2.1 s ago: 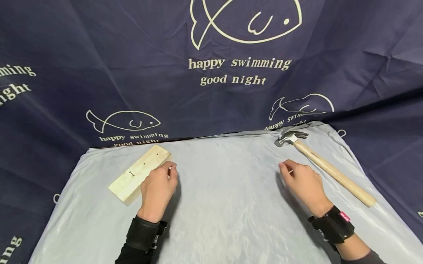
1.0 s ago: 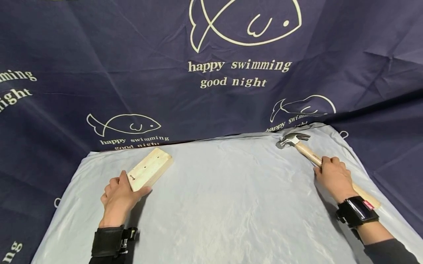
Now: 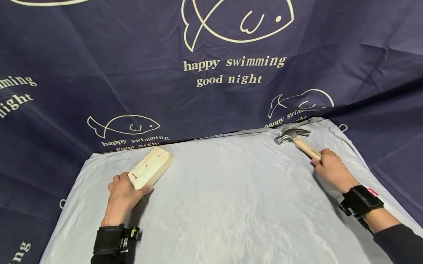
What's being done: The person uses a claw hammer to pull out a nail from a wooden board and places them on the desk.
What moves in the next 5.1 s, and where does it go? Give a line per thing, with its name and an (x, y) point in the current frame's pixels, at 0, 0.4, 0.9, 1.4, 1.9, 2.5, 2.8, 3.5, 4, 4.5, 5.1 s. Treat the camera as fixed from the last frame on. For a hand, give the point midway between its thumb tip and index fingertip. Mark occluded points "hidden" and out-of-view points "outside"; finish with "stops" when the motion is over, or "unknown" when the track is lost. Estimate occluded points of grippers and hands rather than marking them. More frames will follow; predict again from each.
claw hammer with wooden handle: (325, 161) (324, 163) (313, 173) (306, 178) (301, 183) (294, 185) (292, 188) (292, 193) (287, 201) (288, 202) (288, 198)
pale wooden board: (143, 174) (154, 169) (179, 172) (204, 182) (220, 186) (226, 191) stops
small metal nail: (135, 176) (144, 172) (170, 175) (196, 184) (212, 186) (221, 194) (221, 194) hidden hidden hidden hidden
left hand: (136, 183) (146, 179) (171, 181) (196, 191) (212, 196) (222, 202) (219, 194) (224, 175) (235, 180) (234, 190) (233, 189)
right hand: (316, 159) (315, 160) (304, 169) (295, 174) (291, 180) (284, 184) (282, 186) (281, 193) (274, 201) (274, 201) (275, 197)

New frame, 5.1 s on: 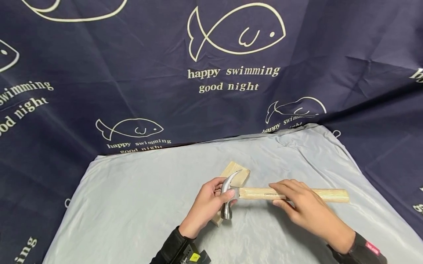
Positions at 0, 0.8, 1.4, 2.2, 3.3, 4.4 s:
claw hammer with wooden handle: (282, 194) (273, 170) (276, 170) (285, 166) (284, 161) (281, 160)
left hand: (232, 188) (223, 176) (227, 180) (233, 182) (224, 183) (205, 202)
right hand: (270, 195) (278, 190) (280, 168) (285, 160) (281, 158) (273, 161)

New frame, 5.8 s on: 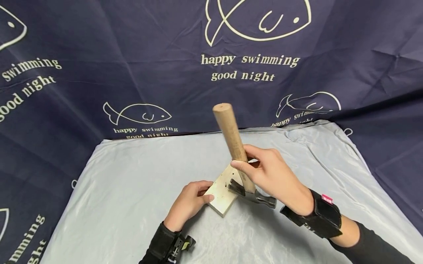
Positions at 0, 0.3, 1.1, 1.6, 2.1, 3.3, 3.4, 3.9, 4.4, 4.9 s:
claw hammer with wooden handle: (239, 156) (232, 155) (219, 151) (227, 149) (255, 150) (288, 146) (286, 146) (282, 145) (281, 145) (276, 148)
small metal nail: (226, 185) (226, 185) (223, 185) (221, 185) (224, 183) (236, 181) (236, 182) (231, 183) hidden hidden
left hand: (213, 192) (212, 190) (213, 191) (212, 190) (211, 191) (213, 191) (212, 191) (225, 182) (231, 181) (231, 179)
right hand: (232, 163) (226, 166) (212, 161) (221, 157) (246, 154) (278, 150) (276, 151) (271, 151) stops

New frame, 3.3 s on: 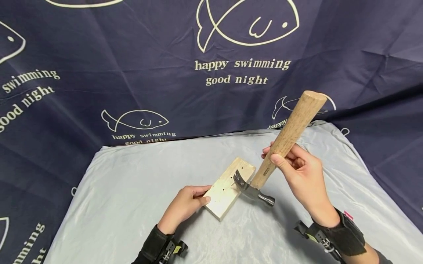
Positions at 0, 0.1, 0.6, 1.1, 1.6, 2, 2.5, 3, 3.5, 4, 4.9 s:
claw hammer with wooden handle: (280, 147) (279, 148) (275, 146) (273, 147) (269, 149) (267, 152) (264, 154) (268, 154) (267, 153) (269, 151) (263, 153)
left hand: (210, 194) (209, 194) (222, 185) (227, 184) (227, 182) (223, 185) (222, 184) (208, 179) (196, 189) (196, 196) (209, 171)
right hand: (271, 152) (269, 153) (264, 153) (263, 152) (261, 153) (259, 156) (256, 158) (259, 157) (258, 155) (260, 154) (255, 157)

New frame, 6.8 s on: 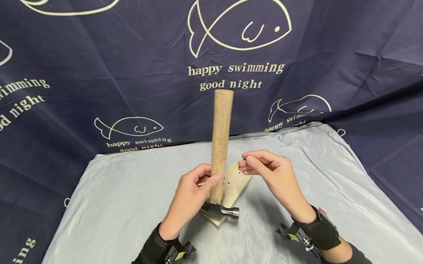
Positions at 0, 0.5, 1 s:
claw hammer with wooden handle: (219, 158) (198, 172) (184, 188)
left hand: (220, 176) (199, 183) (183, 193)
right hand: (244, 159) (257, 160) (261, 168)

